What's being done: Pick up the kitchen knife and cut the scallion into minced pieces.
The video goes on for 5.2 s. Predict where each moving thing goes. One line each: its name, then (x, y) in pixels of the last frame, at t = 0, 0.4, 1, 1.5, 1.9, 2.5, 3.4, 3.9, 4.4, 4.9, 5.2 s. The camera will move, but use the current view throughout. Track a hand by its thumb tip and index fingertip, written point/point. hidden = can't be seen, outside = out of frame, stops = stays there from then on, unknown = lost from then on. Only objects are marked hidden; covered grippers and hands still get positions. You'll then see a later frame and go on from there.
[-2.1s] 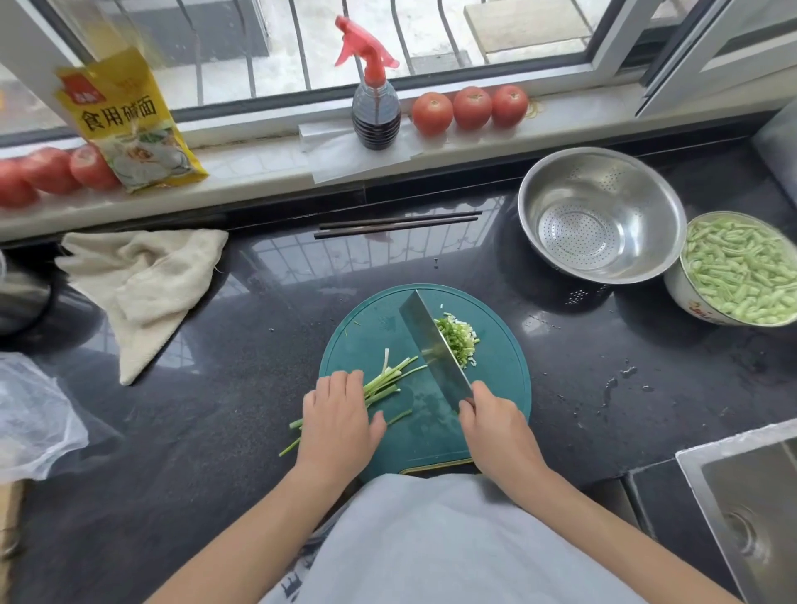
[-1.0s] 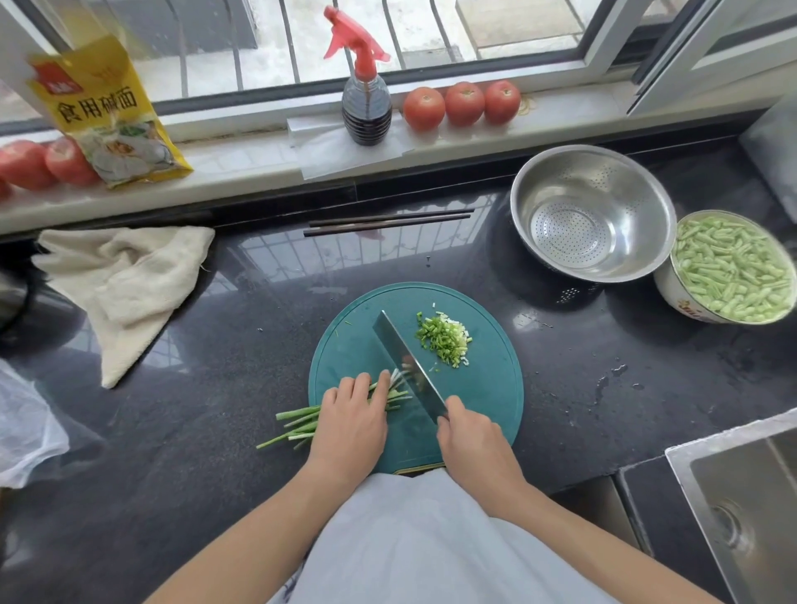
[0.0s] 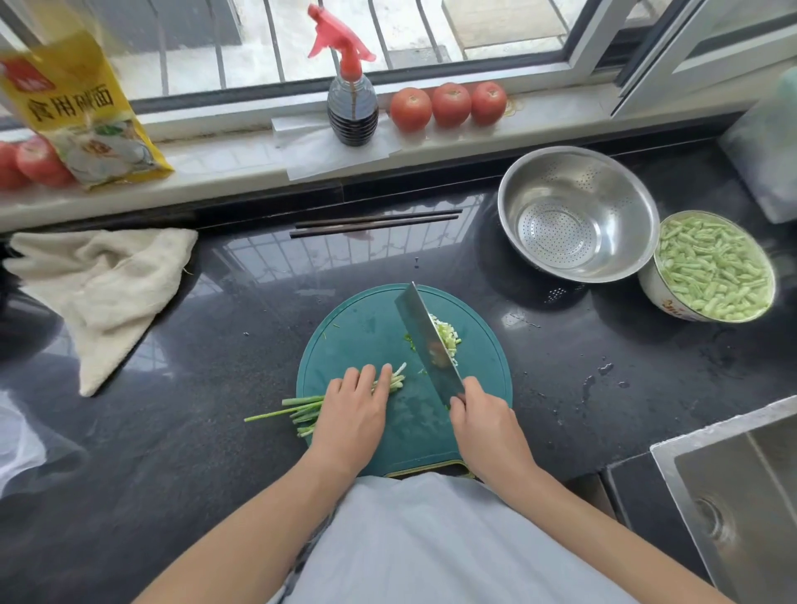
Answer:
steel kitchen cleaver: (431, 344) (404, 342) (430, 333) (418, 340) (421, 344) (435, 341) (458, 334) (456, 337) (457, 333) (466, 352) (465, 333)
bunch of scallion stalks: (339, 399) (337, 398) (353, 395) (347, 395) (345, 398) (346, 397) (373, 383) (391, 370) (374, 363) (359, 348) (361, 339)
left hand: (370, 404)/(383, 367) (357, 410)/(372, 374) (389, 350)/(395, 363) (370, 416)/(363, 389) (347, 446)/(341, 450) (339, 422)/(340, 426) (394, 326)/(399, 330) (412, 297)/(420, 293) (356, 219)/(372, 233) (314, 338)/(319, 346) (340, 269)/(324, 278)
right hand: (457, 395)/(465, 410) (444, 395)/(446, 405) (463, 387)/(467, 400) (453, 390)/(459, 403) (453, 392)/(462, 407) (464, 391)/(471, 406) (481, 386)/(487, 401) (480, 387)/(483, 401) (481, 382)/(484, 399) (492, 402)/(496, 419) (490, 385)/(496, 401)

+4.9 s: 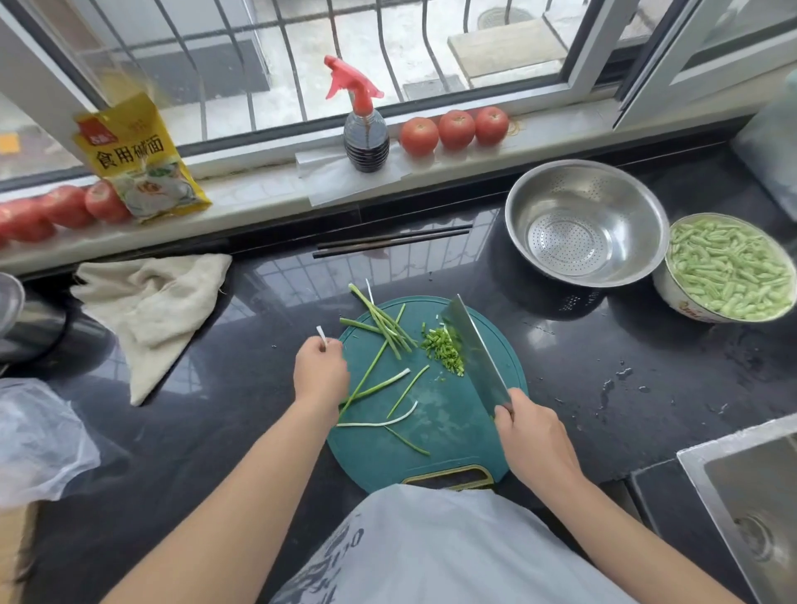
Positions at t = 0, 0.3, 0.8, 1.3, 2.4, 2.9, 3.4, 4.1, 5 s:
steel kitchen cleaver: (477, 355) (476, 337) (484, 321) (478, 319) (484, 333) (485, 350) (493, 359) (490, 359) (477, 354)
bunch of scallion stalks: (376, 355) (379, 349) (354, 289) (364, 316) (345, 362) (377, 393) (366, 393) (356, 423) (380, 397)
left hand: (335, 346)/(339, 353) (358, 284)/(344, 293) (371, 264)/(368, 279) (384, 294)/(370, 305) (370, 340)/(359, 349) (416, 373)/(407, 374) (385, 390)/(379, 392) (399, 418)/(389, 416) (414, 398)/(402, 384)
right hand: (505, 403)/(509, 419) (502, 386)/(507, 401) (508, 369)/(513, 385) (502, 367)/(508, 384) (508, 382)/(514, 398) (510, 400)/(513, 417) (517, 411)/(521, 426) (515, 411)/(517, 424) (506, 406)/(510, 422)

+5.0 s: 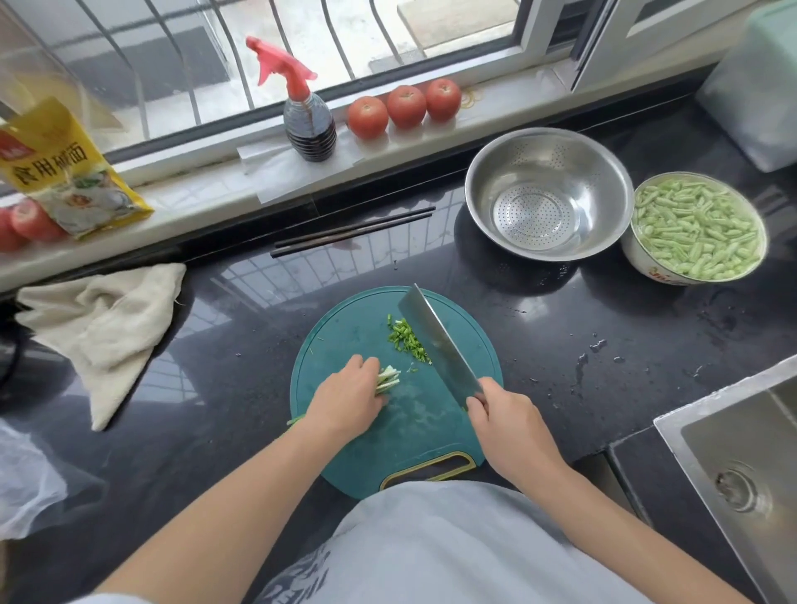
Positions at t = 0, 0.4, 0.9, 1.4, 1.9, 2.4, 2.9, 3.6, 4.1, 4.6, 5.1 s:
steel kitchen cleaver: (441, 344) (419, 357) (391, 357) (400, 339) (415, 337) (442, 329) (429, 327) (437, 334) (428, 343) (418, 351) (384, 366)
bunch of scallion stalks: (349, 396) (340, 401) (338, 410) (341, 402) (350, 395) (354, 391) (350, 400) (344, 397) (344, 401) (344, 396) (338, 401)
left hand: (385, 393)/(371, 380) (365, 405)/(358, 392) (360, 408)/(360, 383) (384, 408)/(361, 360) (386, 351)/(376, 354) (381, 331)/(375, 351) (390, 357)/(386, 361) (376, 407)/(382, 412) (374, 454)/(365, 406) (345, 411)/(346, 390) (373, 403)/(354, 392)
right hand: (474, 394)/(479, 411) (452, 404)/(460, 418) (423, 404)/(432, 415) (429, 387)/(435, 396) (443, 385)/(446, 392) (465, 380)/(464, 387) (456, 377)/(458, 390) (463, 386)/(466, 397) (456, 392)/(458, 404) (449, 399)/(457, 413) (411, 415)/(418, 424)

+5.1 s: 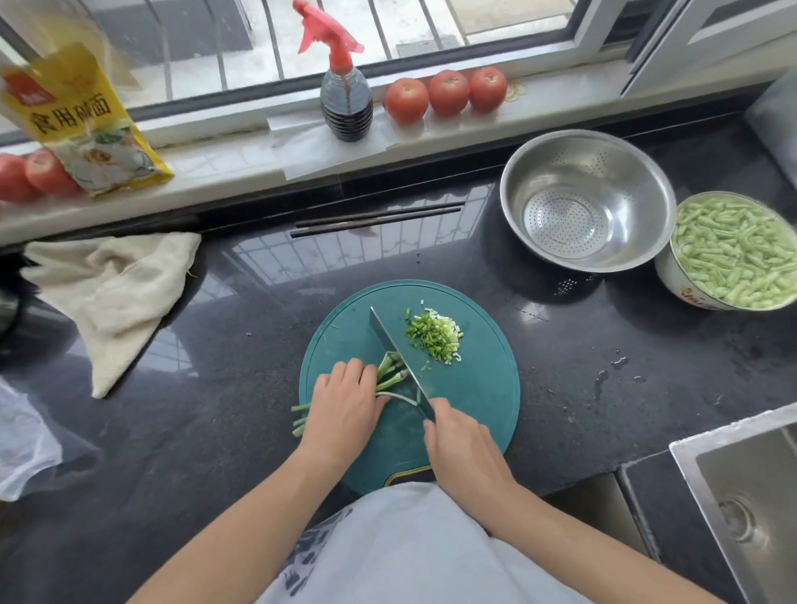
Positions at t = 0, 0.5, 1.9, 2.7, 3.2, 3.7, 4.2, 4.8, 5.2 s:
steel kitchen cleaver: (403, 364) (425, 380) (413, 363) (393, 333) (384, 348) (411, 328) (382, 338) (374, 343) (400, 336)
left hand: (385, 399)/(367, 386) (388, 391)/(377, 366) (383, 383)/(386, 376) (382, 383)/(382, 389) (380, 386)/(381, 392) (378, 393)/(383, 391) (379, 388)/(382, 387) (372, 394)/(376, 396) (372, 392)/(373, 395)
right hand: (427, 417)/(435, 427) (451, 434)/(450, 429) (441, 425)/(437, 427) (425, 387)/(429, 400) (418, 404)/(420, 413) (442, 381)/(447, 396) (417, 394)/(419, 403) (411, 396)/(413, 406) (435, 388)/(437, 401)

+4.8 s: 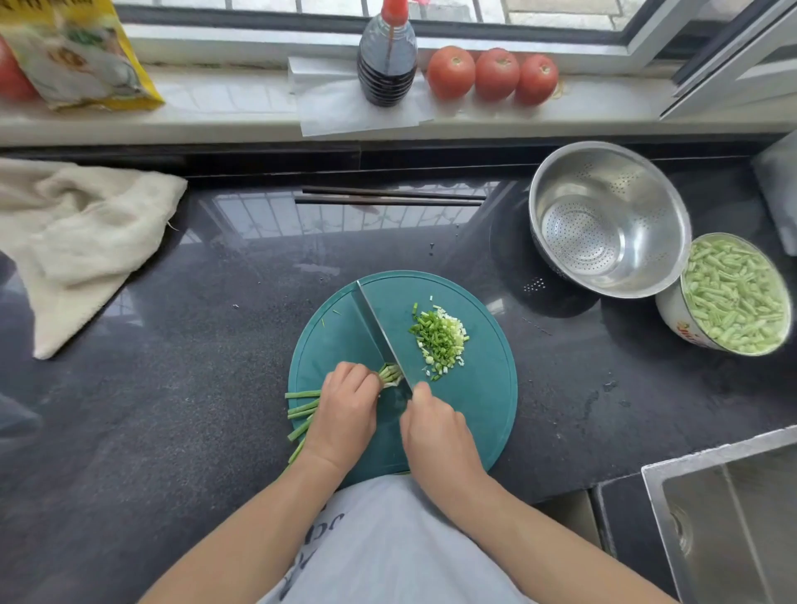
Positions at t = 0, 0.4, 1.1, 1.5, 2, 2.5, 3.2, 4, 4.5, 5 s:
steel kitchen cleaver: (384, 339) (413, 335) (394, 343) (422, 340) (428, 344) (397, 322) (390, 322) (381, 320) (396, 352) (388, 322)
bunch of scallion stalks: (340, 400) (337, 399) (334, 401) (339, 397) (357, 375) (358, 374) (357, 376) (354, 378) stops
left hand: (368, 388)/(374, 392) (369, 387)/(371, 391) (365, 391)/(370, 396) (374, 402)/(378, 385) (366, 380)/(378, 370) (370, 386)/(376, 388) (371, 385)/(381, 381) (362, 396)/(372, 394) (358, 401)/(379, 375) (356, 398)/(367, 387)
right hand: (417, 400)/(418, 411) (444, 395)/(445, 409) (424, 402)/(427, 416) (455, 400)/(462, 417) (457, 406)/(464, 425) (426, 384)/(426, 391) (420, 384)/(422, 392) (410, 388)/(412, 396) (429, 415)/(430, 429) (413, 385)/(413, 393)

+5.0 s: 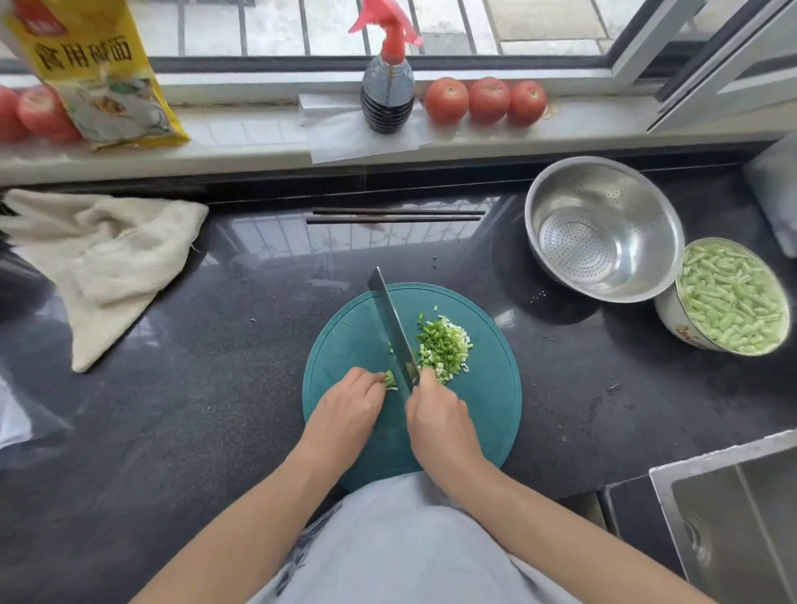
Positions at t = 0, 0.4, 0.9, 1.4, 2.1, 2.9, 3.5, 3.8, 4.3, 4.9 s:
steel kitchen cleaver: (395, 330) (385, 356) (428, 330) (399, 364) (399, 368) (400, 368) (427, 339) (409, 370) (405, 348) (390, 339)
bunch of scallion stalks: (365, 390) (366, 389) (365, 389) (372, 387) (372, 389) (371, 391) (376, 389) (383, 386) (382, 389) (376, 392)
left hand: (367, 404)/(377, 393) (368, 403)/(378, 396) (360, 409)/(382, 381) (372, 411)/(384, 399) (370, 411)/(383, 393) (370, 411)/(384, 397) (382, 407)/(388, 391) stops
right hand: (419, 388)/(420, 396) (420, 415)/(418, 423) (456, 386)/(458, 397) (438, 426)/(434, 432) (437, 431)/(436, 440) (437, 429)/(439, 438) (454, 397)/(456, 409) (446, 430)/(448, 439) (438, 406)/(440, 416) (416, 397)/(418, 401)

